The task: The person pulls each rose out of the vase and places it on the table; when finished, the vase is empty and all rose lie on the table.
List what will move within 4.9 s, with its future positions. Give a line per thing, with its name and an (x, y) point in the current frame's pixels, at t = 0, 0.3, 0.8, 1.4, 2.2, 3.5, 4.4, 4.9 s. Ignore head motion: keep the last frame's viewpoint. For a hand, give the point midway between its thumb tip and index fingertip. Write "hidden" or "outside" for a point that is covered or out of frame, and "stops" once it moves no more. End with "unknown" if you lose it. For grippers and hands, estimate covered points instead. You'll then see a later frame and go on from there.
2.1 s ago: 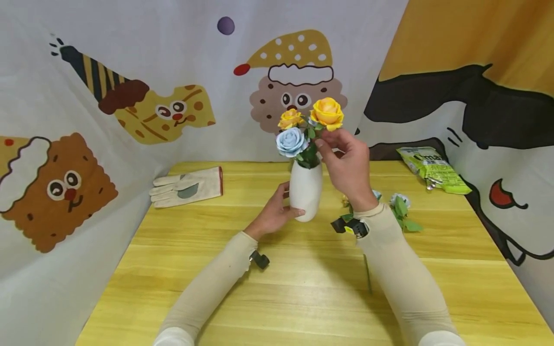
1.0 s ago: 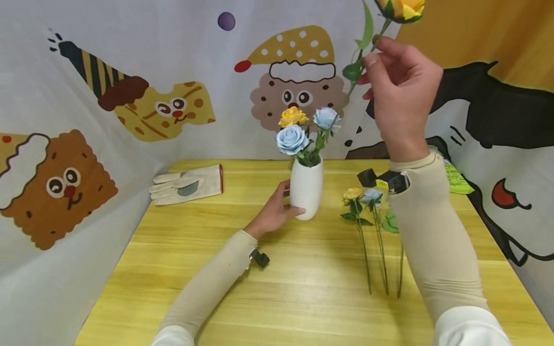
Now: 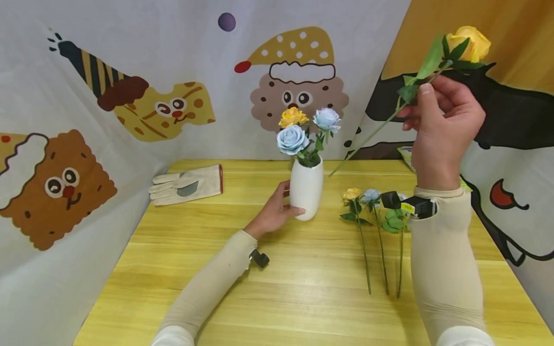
large yellow rose: (466, 47) (446, 71) (396, 106) (365, 138) (342, 173) (332, 197) stops
right hand: (428, 79) (417, 100) (382, 130) (360, 159) (344, 192) (339, 211) (334, 170) (323, 154)

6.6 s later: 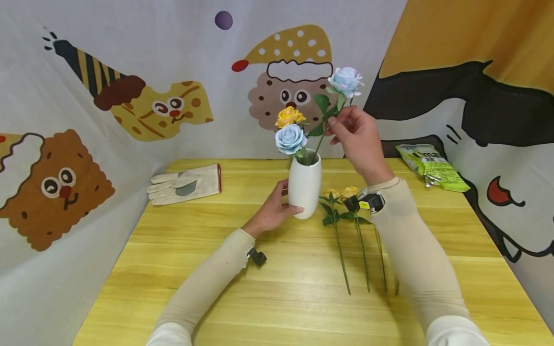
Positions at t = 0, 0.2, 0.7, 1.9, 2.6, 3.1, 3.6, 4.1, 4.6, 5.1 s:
pale lavender-blue rose: (345, 82) (356, 67) (412, 53) (496, 85) (459, 120) (436, 148) (427, 177) (418, 191) stops
right hand: (333, 119) (340, 106) (377, 85) (451, 112) (444, 149) (432, 175) (428, 200) (423, 212) (426, 211) (431, 201)

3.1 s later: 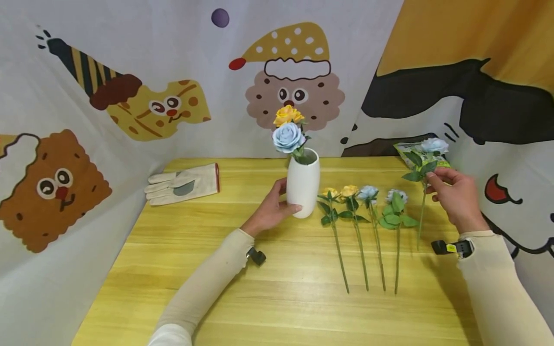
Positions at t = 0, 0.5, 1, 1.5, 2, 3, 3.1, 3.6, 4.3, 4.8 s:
pale lavender-blue rose: (435, 147) (426, 176) (417, 190) stops
right hand: (431, 174) (427, 199) (422, 211) (425, 210) (429, 199) (373, 149) (365, 144) (322, 135) (302, 141) (301, 146)

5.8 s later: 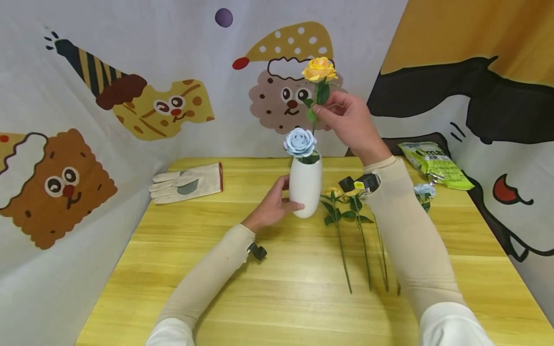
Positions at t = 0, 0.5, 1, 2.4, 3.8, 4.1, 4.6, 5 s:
ruffled yellow rose: (319, 71) (363, 44) (417, 51) (503, 109) (450, 166) (448, 178) (443, 186) (434, 189)
right hand: (316, 108) (344, 86) (377, 85) (456, 126) (457, 188) (460, 199) (455, 208) (444, 208)

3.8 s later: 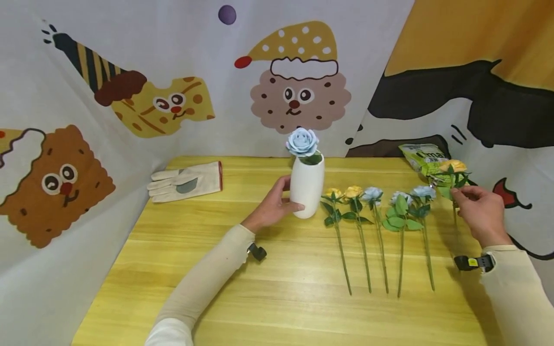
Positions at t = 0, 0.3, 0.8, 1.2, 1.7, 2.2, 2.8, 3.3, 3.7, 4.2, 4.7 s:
ruffled yellow rose: (453, 169) (450, 181) (445, 189) (436, 191) stops
right hand: (457, 191) (460, 201) (455, 210) (443, 211) (439, 209) (451, 195) (421, 171) (385, 157) (353, 153) (319, 153) (310, 158)

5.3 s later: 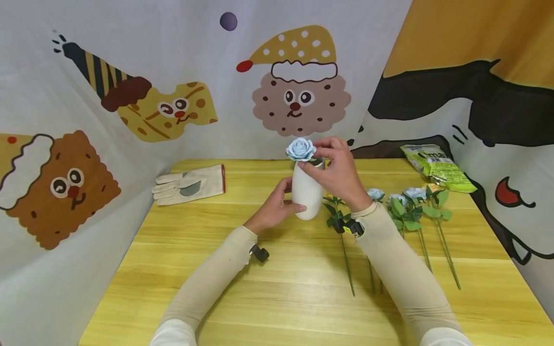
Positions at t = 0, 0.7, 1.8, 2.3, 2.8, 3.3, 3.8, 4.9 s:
light blue rose: (301, 150) (308, 138) (413, 94) (483, 87) (537, 77) (480, 108) (465, 134) (464, 183)
right hand: (307, 164) (309, 147) (392, 107) (452, 99) (505, 97) (465, 127) (462, 154) (478, 195)

